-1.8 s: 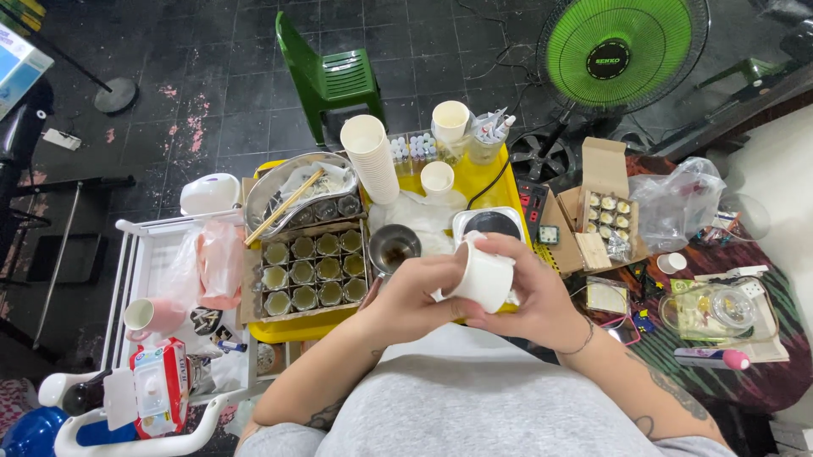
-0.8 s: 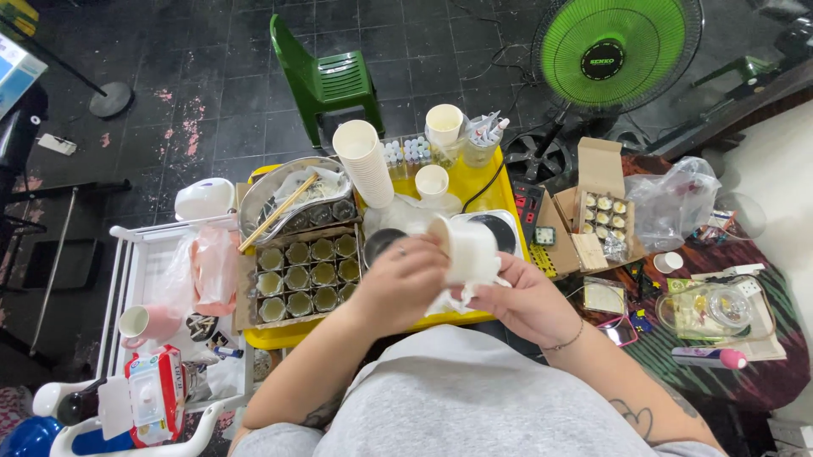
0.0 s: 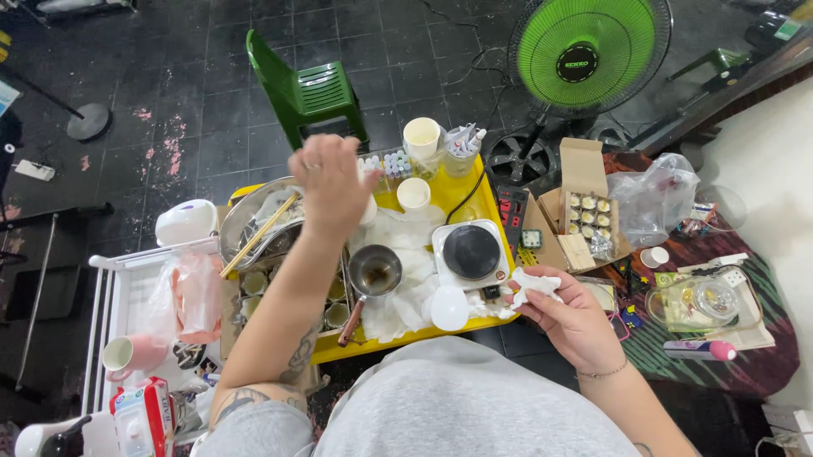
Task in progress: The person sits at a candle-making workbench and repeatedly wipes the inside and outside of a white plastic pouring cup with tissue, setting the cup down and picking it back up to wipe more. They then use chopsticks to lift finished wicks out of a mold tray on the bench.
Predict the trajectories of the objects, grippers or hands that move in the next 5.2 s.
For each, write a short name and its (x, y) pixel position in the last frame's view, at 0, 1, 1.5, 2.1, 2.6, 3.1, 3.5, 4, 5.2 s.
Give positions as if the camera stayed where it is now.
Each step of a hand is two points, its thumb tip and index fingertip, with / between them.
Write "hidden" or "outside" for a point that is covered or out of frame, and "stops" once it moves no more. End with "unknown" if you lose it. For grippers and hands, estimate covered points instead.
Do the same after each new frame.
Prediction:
white paper cup: (414, 194) (417, 177) (460, 243) (457, 280) (469, 279) (463, 281) (468, 289) (466, 288) (454, 287)
crumpled white tissue: (535, 288) (549, 291) (537, 240) (463, 282) (490, 280) (473, 291) (452, 331) (454, 327) hidden
left hand: (383, 177)/(359, 149) (422, 197)/(421, 192) (440, 247)/(446, 245) (441, 282)/(445, 273) (457, 305)/(457, 292) (453, 290)/(465, 279) (453, 326)/(450, 315) (474, 336)/(437, 254) (438, 323)/(442, 290)
right hand: (536, 293)/(525, 272) (549, 295)/(540, 276) (528, 248)/(531, 227) (462, 283)/(459, 246) (461, 317)/(459, 252) (450, 308)/(465, 275) (465, 332)/(460, 264) (505, 298)/(460, 255) (479, 311)/(463, 284)

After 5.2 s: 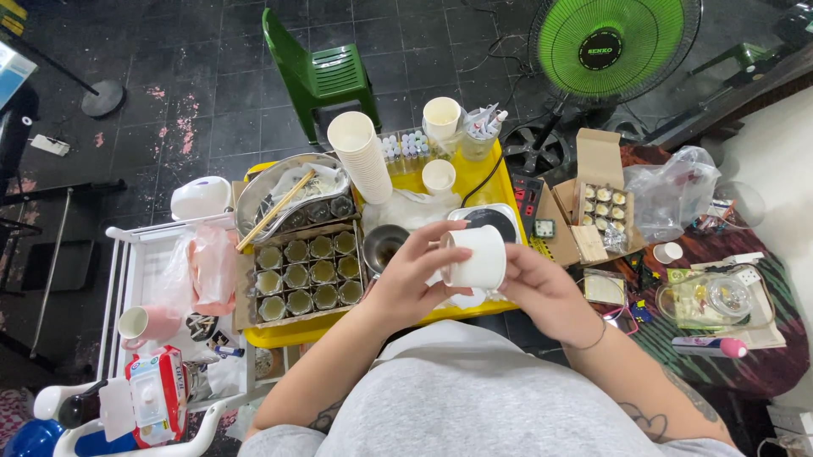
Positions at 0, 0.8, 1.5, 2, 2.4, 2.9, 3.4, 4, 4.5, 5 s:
white paper cup: (475, 258) (461, 267) (455, 247) (454, 244) (446, 265) (433, 255) (442, 285) (451, 272) (365, 130) (355, 128)
crumpled white tissue: hidden hidden (464, 288) hidden hidden hidden (466, 263) (506, 260) (535, 259) (550, 269)
left hand: (460, 290)/(468, 254) (439, 244)/(457, 241) (465, 268)/(441, 217) (452, 276)/(427, 208) (410, 242)/(436, 259) (423, 257)/(427, 226) (429, 242)/(442, 283) (436, 242)/(452, 267) (383, 154)/(320, 114) (385, 138)/(316, 113)
right hand: (500, 282)/(484, 255) (482, 290)/(460, 287) (461, 301)/(456, 271) (469, 275)/(461, 268) (467, 282)/(437, 280) (446, 292)/(446, 277) (491, 296)/(457, 293) (487, 276)/(463, 262) (558, 268)/(546, 251) (570, 274)/(559, 259)

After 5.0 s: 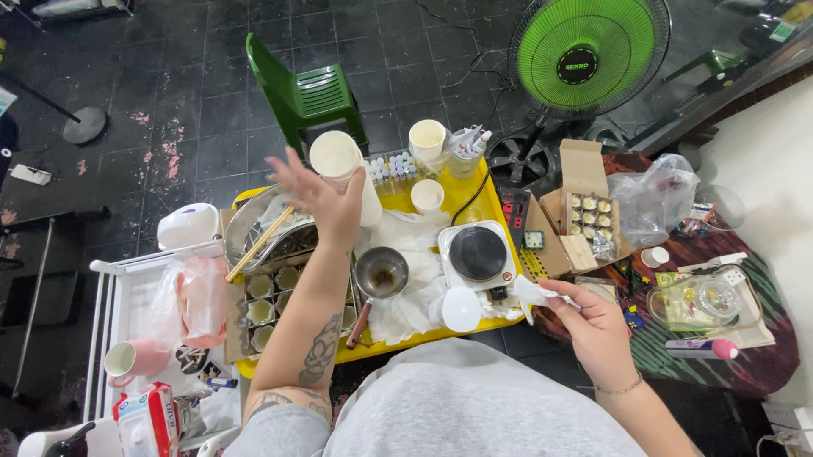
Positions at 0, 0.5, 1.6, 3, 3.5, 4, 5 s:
white paper cup: (427, 196) (423, 195) (414, 194) (436, 248) (436, 249) (442, 250) (424, 247)
crumpled white tissue: (533, 296) (549, 296) (527, 320) hidden hidden hidden (479, 301)
white plastic bottle: (460, 308) (460, 308) (460, 308) (448, 311) (449, 312) (453, 310) (448, 323)
left hand: (361, 171)/(289, 150) (417, 209)/(425, 203) (427, 205)/(411, 202) (438, 267)/(434, 229) (440, 267)/(431, 227) (442, 267)/(441, 230) (433, 260)/(410, 224)
right hand: (554, 300)/(542, 285) (569, 301)/(559, 284) (542, 310)/(529, 308) (433, 334)/(445, 301) (435, 335)/(447, 298) (437, 328)/(448, 286) (458, 352)/(456, 266)

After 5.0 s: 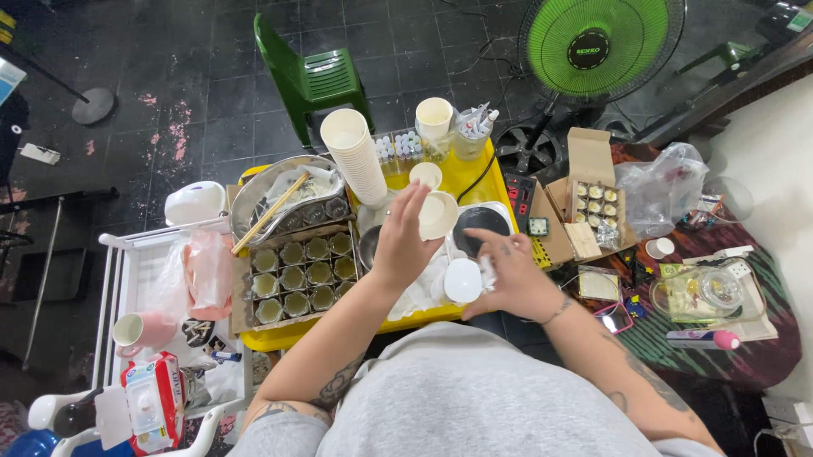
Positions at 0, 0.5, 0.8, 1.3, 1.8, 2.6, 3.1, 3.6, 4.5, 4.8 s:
white paper cup: (436, 216) (440, 239) (438, 256) (435, 247) (433, 263) (430, 266) (442, 227) (457, 248) (494, 202) (492, 235)
crumpled white tissue: (488, 272) (469, 265) (434, 264) (437, 265) (428, 265) hidden hidden hidden hidden hidden
left hand: (444, 230)/(424, 189) (444, 263)/(433, 206) (441, 282)/(446, 223) (444, 264)/(442, 233) (430, 301)/(447, 203) (440, 300)/(419, 198) (432, 255)/(425, 204) (438, 211)/(469, 235) (489, 228)/(461, 175) (459, 206)/(489, 207)
right hand: (466, 321)/(467, 237) (491, 270)/(494, 260) (457, 271)/(433, 256) (439, 271)/(431, 247) (463, 273)/(449, 276) (460, 295)/(432, 289) (468, 252)/(452, 246) (476, 264)/(457, 259) (518, 233)/(505, 220) (502, 258)/(490, 261)

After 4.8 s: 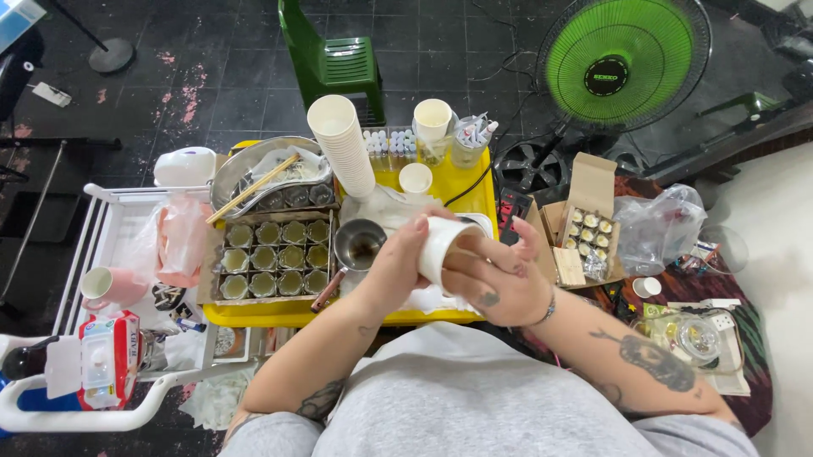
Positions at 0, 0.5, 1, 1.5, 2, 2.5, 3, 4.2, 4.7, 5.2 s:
white paper cup: (450, 253) (414, 256) (393, 252) (401, 233) (376, 253) (382, 289) (383, 280) (399, 279) (414, 295) (314, 103)
crumpled white tissue: hidden (457, 251) (457, 236) (457, 223) (398, 247) (379, 277) (388, 268) (401, 272) (431, 268) (511, 270)
left hand: (421, 218)/(453, 223) (395, 217)/(417, 257) (367, 242)/(396, 228) (385, 253)/(376, 207) (393, 296)/(369, 272) (388, 326)/(390, 295) (382, 294)/(387, 284) (393, 321)/(388, 298) (384, 294)/(386, 306) (323, 131)/(321, 127)
right hand: (456, 277)/(442, 278) (465, 269)/(457, 259) (409, 281)/(406, 270) (472, 229)/(483, 210) (401, 285)/(395, 266) (397, 273)/(377, 255) (392, 292)/(387, 264) (399, 283)/(391, 250) (431, 254)/(408, 256) (536, 257)/(512, 253)

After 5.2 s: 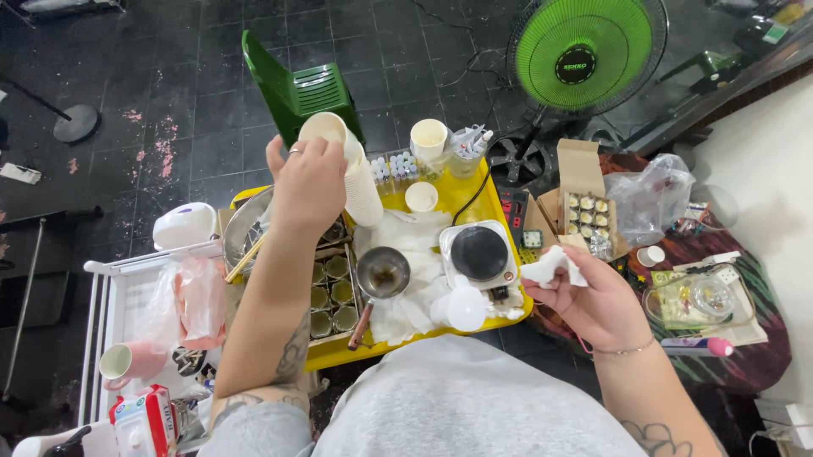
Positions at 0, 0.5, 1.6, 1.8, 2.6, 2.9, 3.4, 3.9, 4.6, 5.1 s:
white paper cup: (327, 138) (338, 158) stops
white paper cup: (420, 197) (420, 191) (453, 214) (486, 250) (485, 300) (476, 298) (486, 320) (462, 286) (445, 309) (415, 305)
crumpled white tissue: (553, 268) (560, 271) (561, 237) (513, 218) (463, 266) (477, 272) (472, 280) (502, 262) (498, 243) (481, 266)
white plastic bottle: (465, 307) (465, 307) (465, 307) (465, 307) hidden hidden hidden hidden (489, 277) (471, 304)
left hand: (340, 165)/(337, 161) (420, 205)/(420, 197) (447, 222)/(446, 217) (476, 264)/(479, 252) (465, 339)/(482, 329) (481, 335)/(468, 312) (482, 358)/(488, 351) (467, 320)/(453, 315) (453, 313)/(467, 301) (426, 332)/(415, 323)
right hand: (576, 250)/(550, 251) (584, 252)/(560, 254) (571, 236)/(566, 225) (518, 225)/(520, 215) (479, 258)/(451, 267) (496, 272)/(473, 259) (491, 273)/(466, 277) (520, 250)/(501, 247) (512, 235)/(497, 230) (500, 254)/(481, 249)

